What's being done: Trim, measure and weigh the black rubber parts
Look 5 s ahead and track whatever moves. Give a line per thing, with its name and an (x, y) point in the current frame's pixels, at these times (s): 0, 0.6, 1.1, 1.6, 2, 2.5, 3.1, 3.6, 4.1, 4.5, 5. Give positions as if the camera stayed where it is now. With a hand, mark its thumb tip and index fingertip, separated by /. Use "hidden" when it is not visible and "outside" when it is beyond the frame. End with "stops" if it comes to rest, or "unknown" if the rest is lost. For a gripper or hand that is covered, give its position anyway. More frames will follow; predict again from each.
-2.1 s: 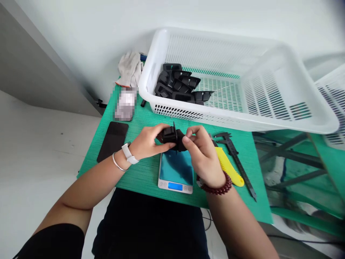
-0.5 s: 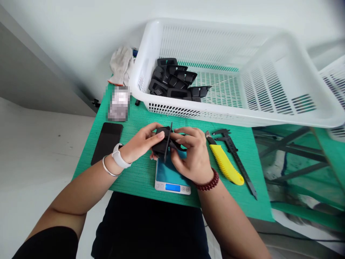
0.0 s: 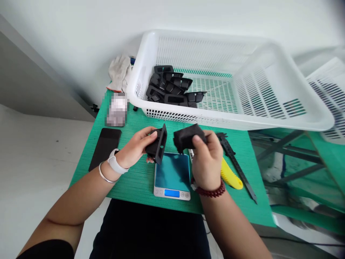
black rubber part: (157, 144) (155, 141) (157, 141) (159, 144) (158, 144) (161, 143) (167, 152) (163, 149) (157, 140) (156, 145) (158, 150)
black sandpaper piece: (189, 137) (197, 147) (187, 147) (181, 149) (177, 148) (181, 143) (181, 146) (180, 144) (186, 141) (177, 148) (173, 152)
left hand: (159, 132)/(159, 139) (156, 127)/(154, 135) (157, 128)/(158, 134) (159, 132)/(164, 134) (156, 133)/(164, 132) (156, 136)/(163, 134) (163, 153)/(171, 141) (155, 148)/(163, 139) (155, 127)/(160, 127) (161, 131)/(161, 135) (164, 138)/(160, 142)
right hand: (193, 137)/(194, 138) (199, 141)/(185, 131) (180, 143)/(179, 140) (176, 145)/(170, 141) (172, 147)/(167, 141) (175, 143)/(182, 137) (174, 145)/(183, 138) (173, 145)/(176, 143) (180, 142)/(182, 140) (172, 148)/(165, 143) (170, 149)/(163, 145)

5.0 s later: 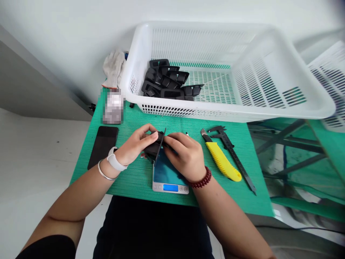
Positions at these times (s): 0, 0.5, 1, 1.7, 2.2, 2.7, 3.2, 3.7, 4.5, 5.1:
black rubber part: (154, 145) (154, 148) (133, 136) (149, 144) (144, 135) (151, 143) (153, 145) (151, 135) (153, 140) (155, 136)
black sandpaper piece: (170, 147) (169, 144) (169, 142) (168, 146) (178, 140) (171, 146) (167, 149) (176, 140) (164, 150) (162, 148)
left hand: (160, 132)/(156, 137) (160, 133)/(152, 139) (140, 127)/(134, 126) (153, 136)/(155, 133) (142, 118)/(153, 121) (155, 130)/(159, 132) (157, 134)/(154, 137) (148, 122)/(155, 122) (156, 131)/(161, 126) (156, 140)/(162, 123)
right hand: (167, 144)/(160, 140) (165, 144)/(159, 141) (165, 140)/(163, 138) (167, 143)/(161, 139) (173, 139)/(171, 133) (167, 144)/(160, 138) (162, 148)/(156, 142) (171, 140)/(165, 134) (161, 149)/(150, 145) (156, 147)/(160, 158)

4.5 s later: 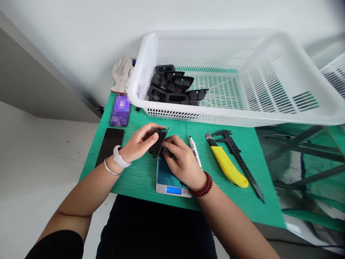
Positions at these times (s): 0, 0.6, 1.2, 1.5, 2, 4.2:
black rubber part: (157, 142) (159, 139) (170, 144) (161, 133) (163, 149) (150, 141)
black sandpaper piece: (168, 153) (166, 150) (181, 154) (181, 140) (175, 143) (156, 173)
left hand: (160, 134)/(165, 129) (160, 142)/(166, 126) (165, 150)/(176, 135) (160, 141)/(166, 126) (163, 136)/(172, 132) (148, 128)/(153, 133)
right hand: (165, 151)/(154, 147) (160, 149)/(164, 160) (173, 145)/(176, 147) (181, 136)/(183, 140) (172, 144)/(164, 131) (158, 172)/(144, 166)

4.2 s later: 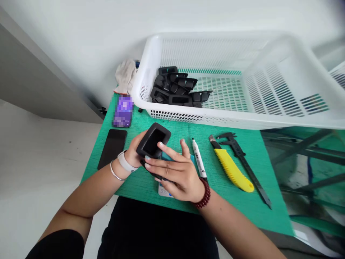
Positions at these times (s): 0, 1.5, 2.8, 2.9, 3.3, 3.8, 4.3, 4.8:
black rubber part: (153, 142) (154, 136) (158, 131) (157, 132) (159, 134) (159, 136) (163, 138) (162, 140)
black sandpaper piece: (160, 176) (176, 155) (178, 153) (182, 151) (180, 150) (178, 153) (181, 154) (180, 155)
left hand: (151, 130)/(156, 135) (151, 122)/(157, 132) (157, 129)/(154, 123) (157, 130)/(153, 124) (160, 133)/(153, 127) (161, 135)/(154, 129) (167, 141)/(156, 132) (166, 141)/(157, 132)
right hand: (161, 174)/(148, 169) (179, 152)/(170, 152) (174, 150)/(167, 143) (178, 146)/(172, 140) (177, 148)/(167, 137) (174, 149)/(169, 140) (176, 148)/(170, 142) (175, 148)/(170, 143)

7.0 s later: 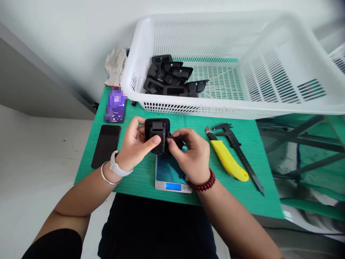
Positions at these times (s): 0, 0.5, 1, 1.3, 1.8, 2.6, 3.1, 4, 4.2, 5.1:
black rubber part: (157, 135) (158, 134) (159, 134) (154, 131) (164, 138) (152, 122) (151, 119) (157, 127) (156, 126) (147, 117)
black sandpaper piece: (178, 142) (179, 143) (181, 143) (175, 146) (186, 139) (173, 139) (166, 143) (172, 143) (168, 144) (170, 136)
left hand: (161, 138)/(149, 128) (160, 137)/(149, 127) (162, 137)/(152, 128) (158, 134)/(150, 125) (163, 135)/(154, 127) (154, 126)/(145, 117) (149, 122)/(150, 110) (159, 131)/(162, 116) (159, 129)/(160, 114) (142, 115)/(148, 108)
right hand: (170, 138)/(172, 137) (169, 137)/(174, 143) (173, 135)/(175, 140) (171, 136)/(174, 142) (175, 132)/(178, 140) (178, 130)/(179, 132) (170, 136)/(177, 134) (175, 135)/(186, 138) (173, 135)/(183, 140) (174, 134)/(184, 134)

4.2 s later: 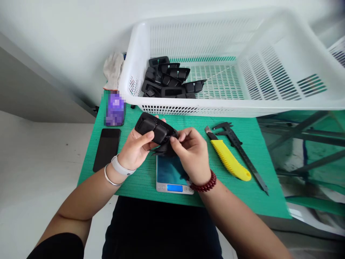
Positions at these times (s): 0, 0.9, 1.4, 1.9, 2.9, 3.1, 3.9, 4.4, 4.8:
black rubber part: (155, 129) (145, 120) (157, 130) (155, 128) (155, 129) (155, 128) (153, 134) (160, 137) (157, 139)
black sandpaper piece: (167, 146) (169, 138) (172, 144) (168, 145) (172, 141) (170, 142) (187, 131) (188, 135) (181, 139)
left hand: (157, 132)/(158, 117) (140, 118)/(146, 111) (154, 129)/(158, 118) (152, 127)/(158, 118) (152, 131)/(155, 115) (154, 131)/(156, 116) (159, 139)/(151, 123) (164, 148)/(158, 137) (162, 147)/(156, 139)
right hand: (172, 137)/(182, 141) (173, 136)/(183, 135) (174, 136)/(185, 136) (171, 139)/(181, 138) (172, 139)/(182, 137) (173, 139)/(184, 137) (191, 128)/(190, 124) (186, 131)/(187, 128) (175, 136)/(173, 133)

